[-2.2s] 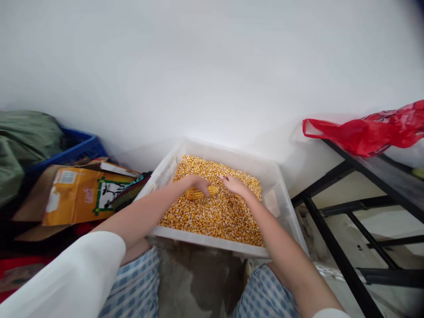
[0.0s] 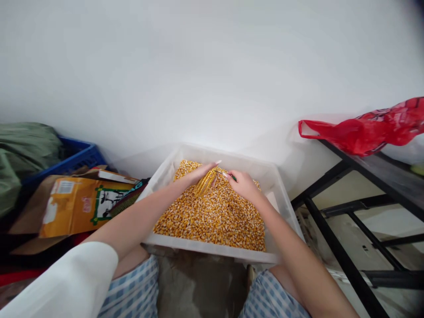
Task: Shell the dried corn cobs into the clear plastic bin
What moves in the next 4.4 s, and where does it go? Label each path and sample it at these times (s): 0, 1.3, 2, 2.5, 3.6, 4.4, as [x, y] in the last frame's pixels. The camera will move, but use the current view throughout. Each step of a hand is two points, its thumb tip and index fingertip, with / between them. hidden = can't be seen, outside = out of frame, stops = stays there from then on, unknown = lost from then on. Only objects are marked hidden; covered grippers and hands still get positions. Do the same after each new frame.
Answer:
dried yellow corn cob: [206, 182] [204, 188] [205, 186] [215, 182] [202, 173] [201, 176]
green-handled screwdriver: [231, 176] [219, 182] [228, 178] [227, 173] [227, 177] [224, 178]
left hand: [219, 163]/[219, 177] [220, 174]/[220, 181] [221, 171]/[222, 180] [218, 161]/[222, 163] [193, 154]/[199, 158] [192, 158]/[199, 161]
right hand: [227, 176]/[226, 179] [220, 185]/[222, 189] [227, 180]/[227, 186] [217, 173]/[219, 175] [215, 186]/[223, 184] [213, 183]/[219, 184]

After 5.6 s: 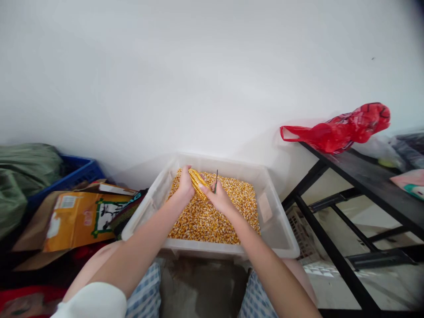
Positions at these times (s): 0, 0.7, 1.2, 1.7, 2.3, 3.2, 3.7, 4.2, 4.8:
dried yellow corn cob: [199, 183] [203, 187] [204, 187] [207, 189] [209, 191] [209, 193] [206, 184] [206, 188] [208, 191]
green-handled screwdriver: [216, 183] [213, 183] [211, 184] [215, 179] [215, 180] [217, 180] [225, 177] stops
left hand: [192, 166]/[198, 169] [199, 168]/[203, 172] [202, 169]/[205, 172] [203, 170]/[208, 174] [206, 173]/[208, 179] [208, 174]/[209, 180] [203, 166]/[206, 172] [209, 170]/[208, 179] [213, 173]/[212, 182]
right hand: [205, 189]/[211, 190] [203, 189]/[209, 191] [205, 185]/[207, 187] [210, 180]/[209, 184] [209, 180]/[210, 187] [211, 180]/[211, 186] [220, 175]/[217, 183] [213, 183]/[216, 185] [215, 184]/[216, 185]

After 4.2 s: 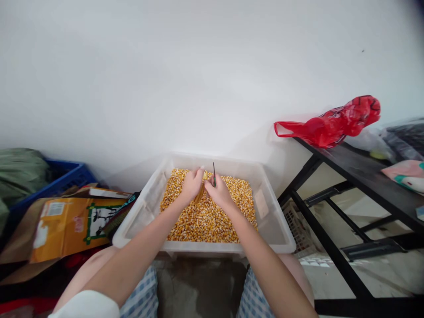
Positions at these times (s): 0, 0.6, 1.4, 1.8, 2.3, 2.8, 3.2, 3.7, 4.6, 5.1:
dried yellow corn cob: [201, 188] [203, 191] [205, 188] [206, 189] [202, 189] [185, 177] stops
green-handled screwdriver: [214, 176] [217, 177] [217, 177] [215, 180] [217, 177] [211, 184] [206, 190] [203, 187] [202, 187] [202, 192]
left hand: [203, 169]/[203, 179] [207, 173]/[207, 182] [204, 171]/[205, 182] [206, 173]/[207, 183] [201, 168]/[204, 179] [169, 163]/[180, 165] [168, 166]/[176, 164] [169, 166]/[178, 164] [171, 167]/[181, 165] [169, 162]/[180, 164]

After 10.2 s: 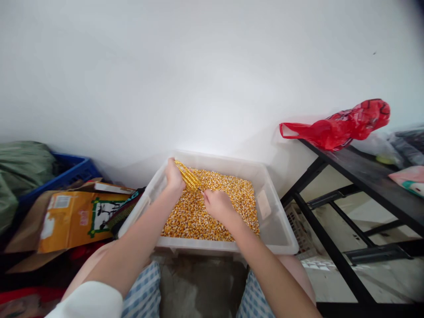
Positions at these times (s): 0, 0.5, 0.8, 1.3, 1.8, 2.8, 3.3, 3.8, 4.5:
dried yellow corn cob: [188, 175] [190, 177] [191, 178] [189, 177] [194, 178] [199, 180] [208, 187] [203, 184] [204, 184]
green-handled screwdriver: [203, 193] [201, 192] [203, 191] [206, 189] [216, 182] [213, 185] [220, 179] [219, 179] [215, 182]

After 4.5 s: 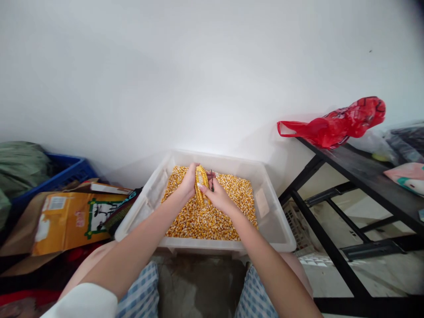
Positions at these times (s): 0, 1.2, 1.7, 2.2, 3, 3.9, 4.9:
dried yellow corn cob: [201, 184] [199, 183] [202, 183] [198, 180] [196, 179] [194, 179] [202, 183]
left hand: [201, 165]/[211, 167] [198, 164]/[208, 168] [199, 163]/[206, 168] [190, 162]/[199, 166] [186, 161]/[195, 164] [181, 162]/[192, 164] [198, 163]/[208, 169]
right hand: [200, 187]/[203, 178] [202, 189]/[202, 184] [206, 191]/[206, 189] [201, 187]/[205, 186] [207, 192]/[210, 190] [204, 189]/[211, 188] [209, 177]/[207, 181]

